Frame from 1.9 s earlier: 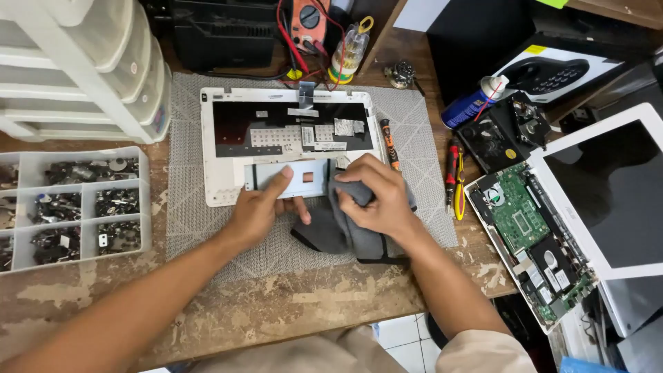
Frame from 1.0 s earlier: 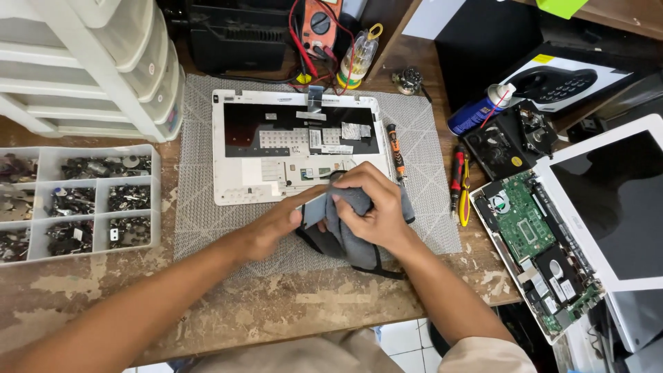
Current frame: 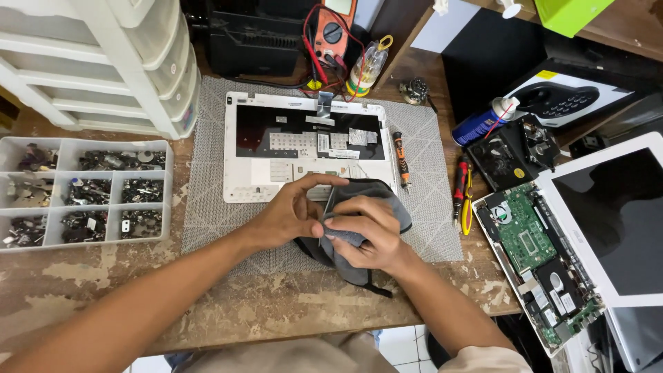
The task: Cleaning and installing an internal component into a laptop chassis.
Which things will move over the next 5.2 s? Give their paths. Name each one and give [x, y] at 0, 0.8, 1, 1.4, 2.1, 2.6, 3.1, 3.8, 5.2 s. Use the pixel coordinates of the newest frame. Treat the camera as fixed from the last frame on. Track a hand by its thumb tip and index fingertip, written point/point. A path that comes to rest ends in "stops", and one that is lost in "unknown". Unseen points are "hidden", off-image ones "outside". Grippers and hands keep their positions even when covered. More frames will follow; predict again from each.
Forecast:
silver metal bracket plate: [328, 207] [328, 216] [327, 217] [322, 214] [309, 189] [304, 190] [306, 190] [300, 191] [330, 201]
gray cleaning cloth: [353, 236] [355, 237] [353, 238] [351, 235] [345, 239] [344, 236] [338, 243] [337, 235] [344, 243]
left hand: [318, 238]/[341, 179] [326, 261]/[344, 170] [322, 257]/[336, 162] [303, 245]/[334, 160] [273, 195]/[321, 149] [277, 191]/[310, 164] [288, 203]/[305, 163] [263, 202]/[307, 165] [319, 240]/[332, 164]
right hand: [331, 230]/[325, 223] [343, 191]/[343, 186] [327, 217]/[328, 211] [345, 182]/[344, 175] [333, 195]/[328, 189] [333, 193]/[322, 191] [324, 214]/[318, 211] [330, 193]/[322, 190] [325, 227]/[322, 222]

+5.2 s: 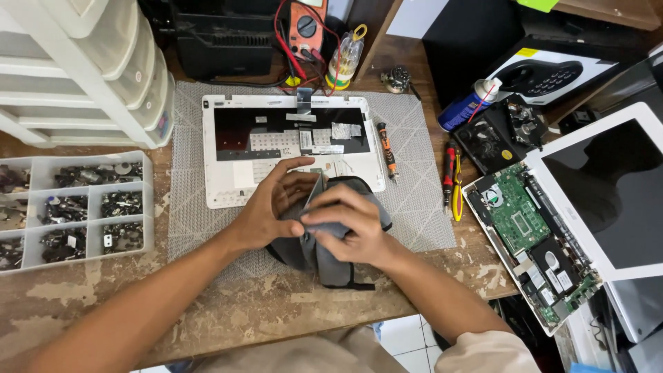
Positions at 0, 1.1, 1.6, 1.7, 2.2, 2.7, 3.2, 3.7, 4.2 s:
silver metal bracket plate: [312, 199] [298, 203] [301, 198] [303, 190] [312, 193] [287, 203] [278, 189] [283, 185] [284, 177]
left hand: [301, 239]/[313, 160] [280, 223]/[307, 156] [289, 219]/[309, 156] [302, 221]/[305, 156] [306, 241]/[312, 161] [243, 211]/[300, 158] [221, 182]/[296, 155] [234, 169]/[303, 162] [294, 183]/[305, 164]
right hand: [309, 226]/[304, 220] [310, 202]/[302, 197] [308, 209]/[308, 203] [306, 220]/[307, 216] [309, 220]/[308, 215] [319, 185]/[314, 177] [317, 195]/[311, 189] [316, 191]/[309, 184] [329, 180]/[327, 177]

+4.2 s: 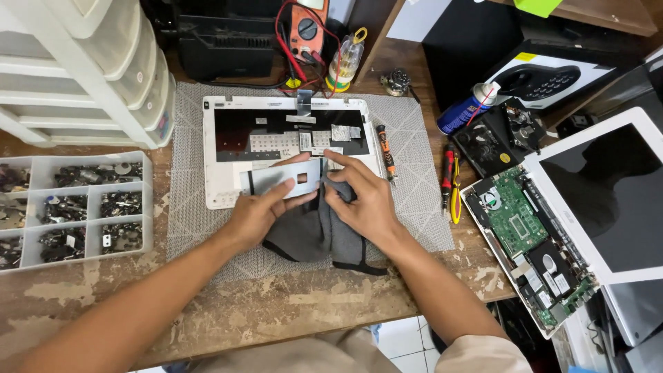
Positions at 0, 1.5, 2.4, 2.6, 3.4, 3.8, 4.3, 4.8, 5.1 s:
silver metal bracket plate: [285, 179] [283, 172] [288, 184] [290, 185] [297, 196] [302, 202] [308, 222] [297, 233] [297, 230]
gray cleaning cloth: [324, 231] [327, 227] [328, 225] [330, 225] [334, 232] [336, 233] stops
left hand: [295, 185]/[306, 166] [285, 185]/[288, 173] [294, 193]/[299, 184] [295, 196]/[299, 187] [303, 198]/[296, 187] [315, 201]/[308, 191] [317, 208]/[320, 211] [315, 216]/[318, 224] [320, 213]/[319, 222]
right hand: [330, 182]/[328, 179] [327, 194]/[324, 194] [337, 185]/[338, 182] [344, 181]/[343, 177] [336, 210]/[335, 204] [322, 212]/[322, 207] [348, 182]/[351, 180] [342, 181]/[344, 176] [331, 198]/[332, 195]

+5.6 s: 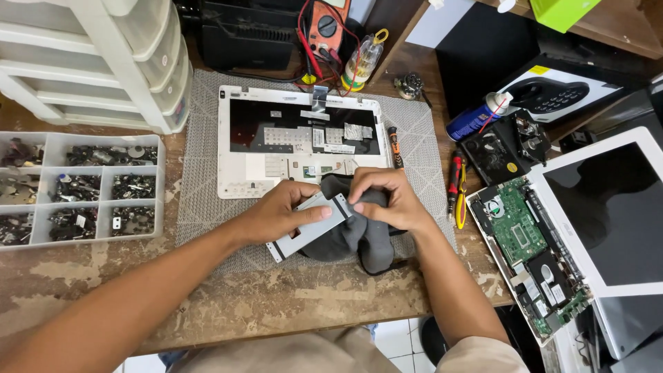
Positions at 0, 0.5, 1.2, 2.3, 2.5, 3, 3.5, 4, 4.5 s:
silver metal bracket plate: [309, 226] [310, 239] [309, 240] [311, 240] [311, 240] [310, 240] [311, 239] [310, 235] [310, 224]
gray cleaning cloth: [353, 229] [360, 220] [361, 230] [365, 234] [366, 234] [364, 232] [365, 229] [362, 225] [356, 226]
left hand: [328, 211]/[319, 220] [330, 234]/[318, 234] [331, 237]/[317, 238] [333, 235]/[323, 235] [334, 238]/[322, 238] [334, 237]/[318, 238] [331, 234]/[320, 236] [330, 228]/[317, 231] [326, 210]/[312, 215]
right hand: [350, 210]/[350, 207] [349, 193]/[346, 189] [333, 218]/[329, 213] [346, 222]/[337, 221] [348, 225]/[340, 227] [342, 220]/[335, 221] [365, 228]/[361, 232] [353, 207]/[352, 205] [350, 195]/[352, 192]

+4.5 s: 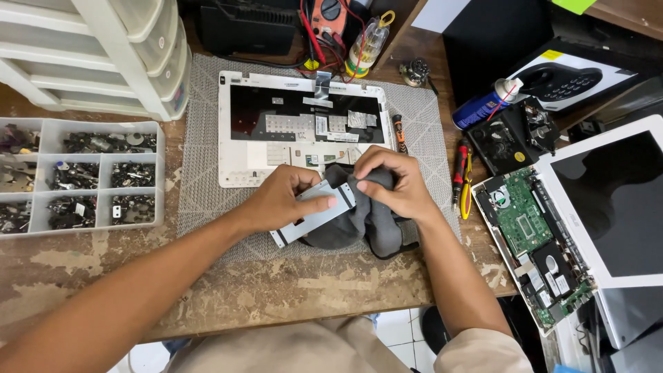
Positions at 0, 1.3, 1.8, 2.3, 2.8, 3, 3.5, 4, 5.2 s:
silver metal bracket plate: [313, 213] [313, 200] [312, 200] [315, 200] [317, 204] [312, 203] [302, 209] stops
left hand: [329, 200]/[316, 205] [327, 173]/[331, 182] [325, 173]/[330, 181] [326, 176]/[329, 177] [333, 185]/[325, 182] [332, 181]/[322, 182] [336, 182]/[322, 195] [329, 173]/[325, 196] [331, 175]/[328, 197]
right hand: [355, 184]/[357, 181] [353, 174]/[360, 169] [349, 168]/[353, 165] [345, 171]/[349, 166] [344, 176]/[350, 168] [343, 184]/[348, 177] [332, 191]/[332, 186] [333, 192]/[332, 184] [332, 188]/[340, 182]

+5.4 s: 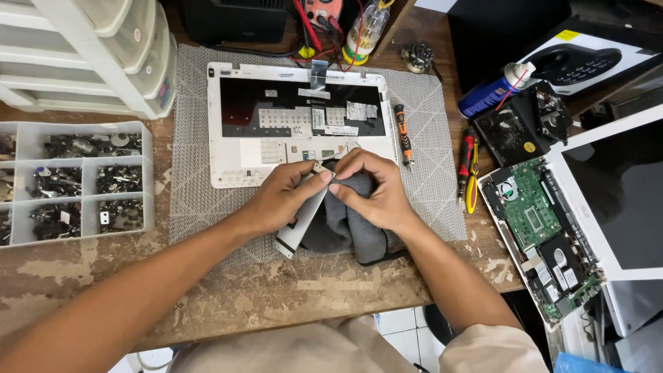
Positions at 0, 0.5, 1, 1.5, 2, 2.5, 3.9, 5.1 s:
silver metal bracket plate: [302, 211] [303, 211] [302, 212] [303, 213] [298, 208] [292, 200] [281, 154] [263, 129]
gray cleaning cloth: [348, 219] [348, 217] [349, 217] [351, 210] [347, 213] [343, 214] [319, 205] [308, 220]
left hand: [329, 174]/[327, 195] [330, 174]/[328, 196] [327, 176]/[326, 196] [330, 175]/[333, 191] [323, 171]/[323, 191] [314, 159]/[310, 182] [288, 142]/[288, 142] [308, 181]/[268, 134]
right hand: [331, 187]/[338, 182] [336, 179]/[344, 176] [330, 187]/[342, 183] [351, 156]/[361, 156] [339, 170]/[347, 164] [338, 173]/[343, 167] [300, 153]/[306, 147] [291, 181]/[294, 184]

